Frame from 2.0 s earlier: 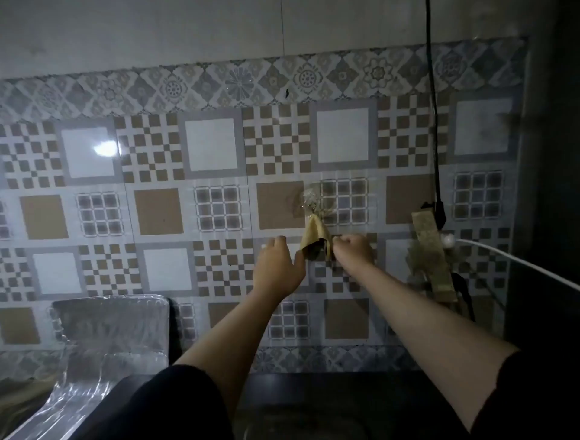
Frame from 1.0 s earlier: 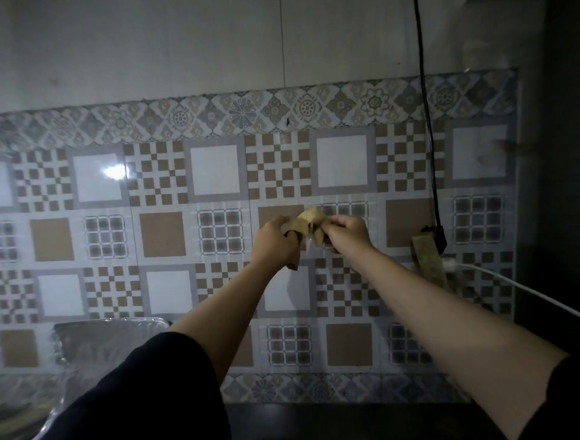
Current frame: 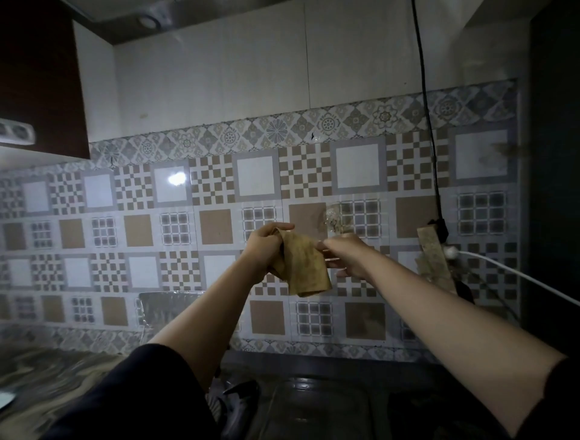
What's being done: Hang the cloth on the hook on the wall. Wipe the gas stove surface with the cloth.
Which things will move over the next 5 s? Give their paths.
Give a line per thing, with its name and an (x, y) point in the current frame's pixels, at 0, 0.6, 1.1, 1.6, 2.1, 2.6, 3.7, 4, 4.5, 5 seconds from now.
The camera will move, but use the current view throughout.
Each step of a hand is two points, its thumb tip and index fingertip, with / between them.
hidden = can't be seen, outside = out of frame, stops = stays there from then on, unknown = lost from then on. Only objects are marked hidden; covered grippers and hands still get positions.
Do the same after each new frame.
yellow cloth: (304, 264) (312, 274) (319, 253) (308, 256) (303, 264) (283, 357) outside outside outside outside
left hand: (283, 236)/(295, 226) (279, 249)/(294, 240) (288, 247)/(292, 263) (299, 238)/(296, 237) (293, 244)/(276, 243) (259, 335)/(242, 332) outside outside outside outside
right hand: (315, 248)/(313, 250) (310, 254)/(309, 262) (315, 230)/(314, 238) (320, 233)/(324, 238) (306, 257)/(315, 245) (292, 344)/(282, 336) outside outside outside outside

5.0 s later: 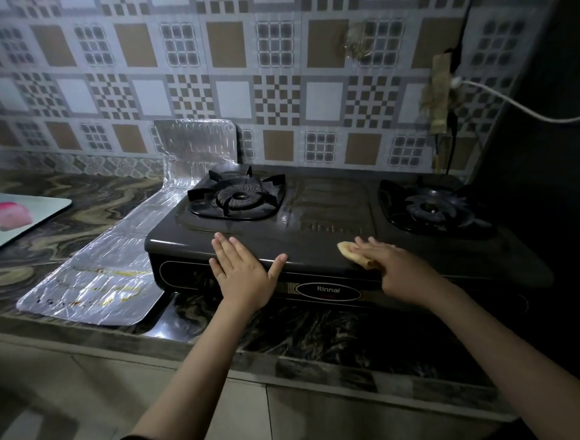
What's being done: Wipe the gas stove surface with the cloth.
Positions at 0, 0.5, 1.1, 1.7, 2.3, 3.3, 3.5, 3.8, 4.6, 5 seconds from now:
yellow cloth: (355, 254) (348, 206) (301, 162) (289, 202) (327, 233) (313, 196) (314, 210) (322, 234) (367, 201) (326, 165)
left hand: (283, 254)/(228, 237) (301, 239)/(272, 225) (297, 247)/(276, 238) (299, 241)/(263, 214) (301, 241)/(281, 212) (296, 243)/(285, 230) (296, 244)/(284, 233) (297, 243)/(284, 230) (344, 227)/(317, 201) (348, 230)/(313, 202)
right hand: (392, 277)/(347, 242) (349, 203)/(348, 210) (310, 172)/(300, 162) (303, 212)/(287, 196) (352, 223)/(318, 238) (331, 206)/(315, 192) (334, 219)/(313, 196) (346, 244)/(311, 220) (374, 194)/(363, 198) (340, 173)/(324, 164)

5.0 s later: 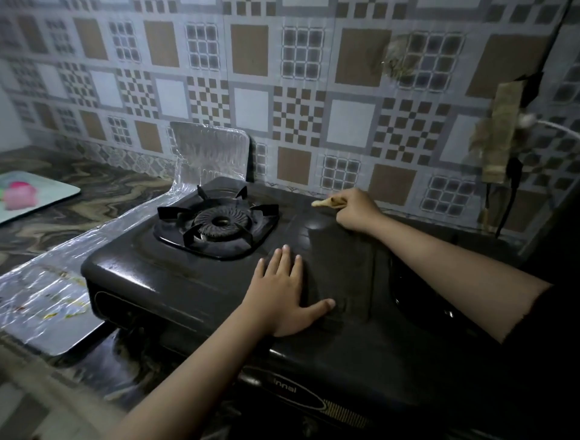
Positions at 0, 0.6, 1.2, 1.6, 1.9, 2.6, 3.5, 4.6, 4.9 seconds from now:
yellow cloth: (328, 202) (315, 215) (361, 230) (350, 246) (347, 269) (360, 324) (320, 242) (321, 221) (303, 237)
left hand: (331, 300)/(299, 248) (329, 302)/(299, 249) (331, 302)/(300, 250) (332, 301)/(300, 250) (329, 297)/(298, 250) (324, 294)/(299, 251) (320, 295)/(293, 242) stops
right hand: (343, 216)/(328, 200) (335, 218)/(310, 213) (373, 240)/(375, 237) (366, 256)/(361, 253) (360, 288)/(357, 273) (397, 346)/(353, 332) (354, 251)/(313, 241) (334, 235)/(330, 232) (329, 241)/(293, 234)

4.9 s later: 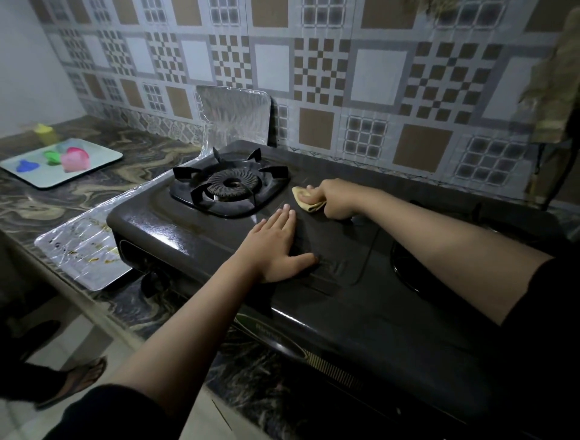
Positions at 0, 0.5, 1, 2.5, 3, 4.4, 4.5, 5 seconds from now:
yellow cloth: (307, 200) (328, 236) (352, 297) (571, 393) outside outside (522, 176) (404, 198)
left hand: (315, 253)/(295, 204) (314, 252)/(292, 206) (316, 246)/(293, 208) (400, 303)/(364, 252) (401, 303)/(364, 248) (424, 306)/(371, 223) stops
right hand: (333, 204)/(299, 197) (361, 254)/(317, 228) (387, 332)/(337, 277) outside/(559, 364) outside outside/(576, 209) (536, 199)/(513, 180) (425, 192)/(402, 201)

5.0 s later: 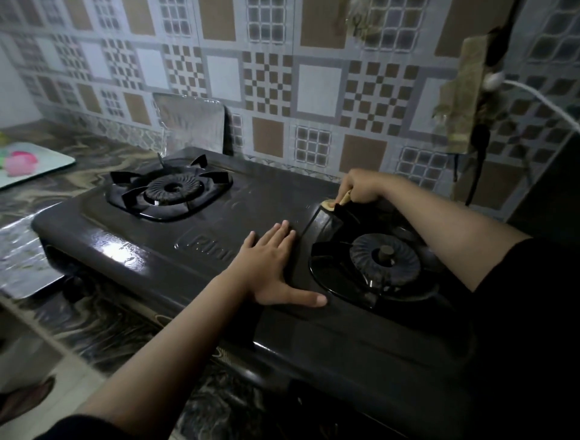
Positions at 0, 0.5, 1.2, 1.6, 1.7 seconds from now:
yellow cloth: (334, 202) (394, 205) (430, 214) (387, 200) (399, 203)
right hand: (352, 197)/(333, 206) (390, 212)/(398, 215) (430, 205)/(440, 213) (409, 208)/(384, 207) (424, 206)/(395, 206)

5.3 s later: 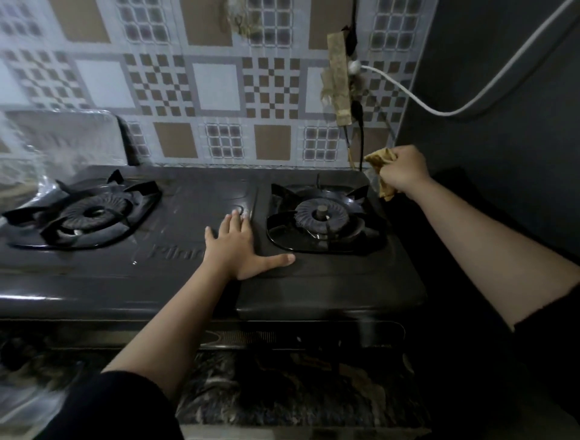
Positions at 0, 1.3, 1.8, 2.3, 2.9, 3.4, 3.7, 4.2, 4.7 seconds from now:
yellow cloth: (382, 170) (375, 199) (387, 222) (386, 239) (329, 270) (392, 270) (342, 280) (232, 265) (186, 213)
left hand: (293, 259)/(246, 213) (292, 258)/(246, 213) (293, 260)/(246, 214) (293, 261)/(246, 214) (293, 260)/(245, 215) (291, 261)/(245, 215) (287, 257)/(246, 217) (211, 275)/(203, 244) (194, 274)/(156, 231)
right hand: (384, 172)/(377, 171) (392, 214)/(378, 211) (409, 242)/(389, 228) (402, 259)/(394, 248) (334, 299)/(325, 267) (406, 299)/(397, 266) (328, 308)/(324, 264) (246, 283)/(233, 270) (204, 227)/(192, 199)

